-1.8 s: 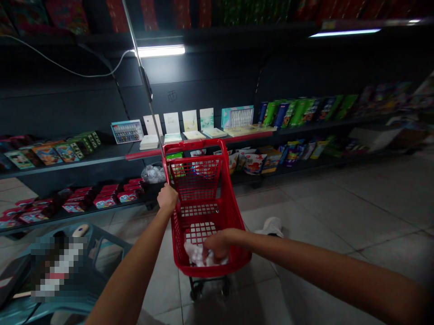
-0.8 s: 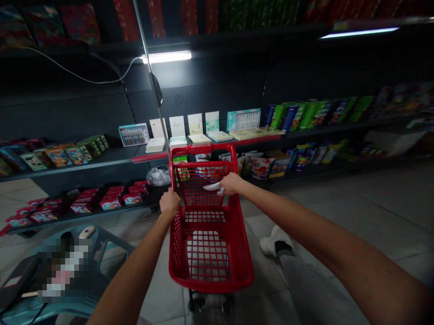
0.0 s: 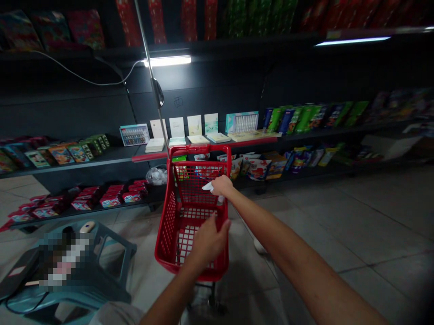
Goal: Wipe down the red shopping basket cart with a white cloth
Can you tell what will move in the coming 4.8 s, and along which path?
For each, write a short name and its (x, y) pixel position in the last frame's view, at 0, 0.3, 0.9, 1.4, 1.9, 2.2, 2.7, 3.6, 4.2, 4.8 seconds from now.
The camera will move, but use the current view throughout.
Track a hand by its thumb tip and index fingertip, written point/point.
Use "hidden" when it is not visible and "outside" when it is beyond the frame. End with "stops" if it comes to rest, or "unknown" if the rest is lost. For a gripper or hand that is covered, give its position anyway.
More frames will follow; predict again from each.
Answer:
red shopping basket cart: (193, 214) (195, 215) (191, 207) (198, 200) (198, 194) (203, 193) stops
white cloth: (211, 188) (209, 185) (203, 185) (199, 184) (222, 170) (256, 175) (235, 192) (200, 222) (232, 199) (186, 233)
left hand: (226, 220)/(217, 214) (232, 251)/(224, 222) (210, 236)/(210, 221) (189, 217)/(187, 228) (192, 207)/(187, 219) (194, 205)/(190, 219) stops
right hand: (212, 190)/(215, 187) (212, 188)/(214, 185) (205, 187)/(207, 185) (203, 188)/(204, 185) (220, 179)/(220, 170) (248, 181)/(255, 175) unknown

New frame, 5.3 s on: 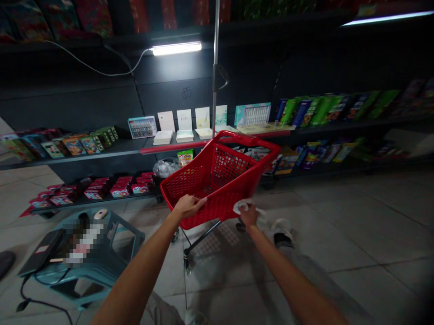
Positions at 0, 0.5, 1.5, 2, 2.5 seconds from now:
red shopping basket cart: (216, 183) (216, 184) (215, 183) (213, 187) (208, 192)
white cloth: (198, 223) (202, 223) (222, 218) (273, 166) (251, 178)
left hand: (207, 199)/(200, 211) (201, 196)/(192, 209) (200, 198)/(191, 206) (190, 201)/(180, 207) (174, 200)/(164, 205)

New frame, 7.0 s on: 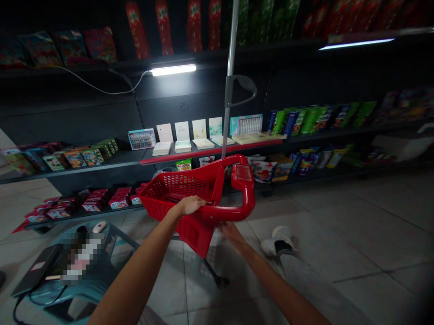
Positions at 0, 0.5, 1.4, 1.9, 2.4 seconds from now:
white cloth: hidden (243, 227) (225, 217) (228, 205) (230, 182)
left hand: (204, 202)/(210, 207) (200, 201)/(204, 207) (196, 200)/(190, 205) unknown
right hand: (216, 221)/(216, 225) (250, 222)/(247, 216) (232, 220)/(230, 216) (231, 204)/(229, 201) (230, 171)/(227, 170)

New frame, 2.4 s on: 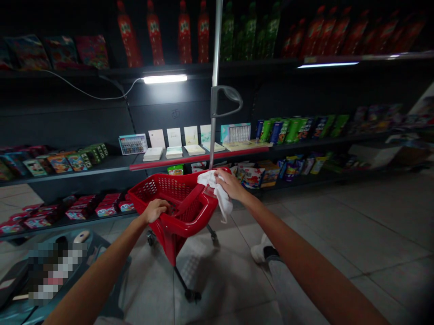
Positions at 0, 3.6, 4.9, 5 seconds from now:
white cloth: (216, 189) (176, 219) (183, 214) (187, 213)
left hand: (165, 210)/(169, 216) (153, 199)/(151, 212) (179, 205)/(165, 210) (176, 204)/(162, 207)
right hand: (216, 178)/(213, 178) (166, 201)/(162, 204) (185, 195)/(185, 200) (187, 194)/(189, 199)

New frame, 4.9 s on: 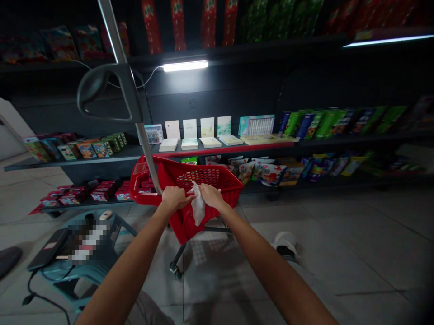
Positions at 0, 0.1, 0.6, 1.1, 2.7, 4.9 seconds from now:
white cloth: (197, 204) (201, 203) (223, 201) (183, 183) (195, 193) (194, 193)
left hand: (195, 195)/(181, 198) (191, 193)/(177, 196) (188, 193)/(174, 195) (184, 196)/(175, 194) unknown
right hand: (200, 186)/(200, 191) (202, 185)/(203, 190) (221, 185)/(222, 190) (185, 179)/(186, 174) (200, 198)/(199, 191) (199, 198)/(199, 193)

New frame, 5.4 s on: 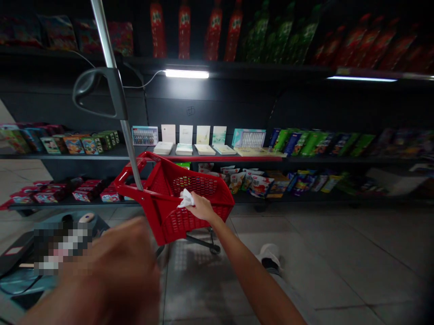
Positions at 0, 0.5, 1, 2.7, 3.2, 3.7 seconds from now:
white cloth: (186, 199) (185, 198) (208, 206) hidden (190, 218) (212, 213)
right hand: (187, 205)/(190, 198) (188, 199)/(189, 198) (215, 207)/(208, 202) unknown

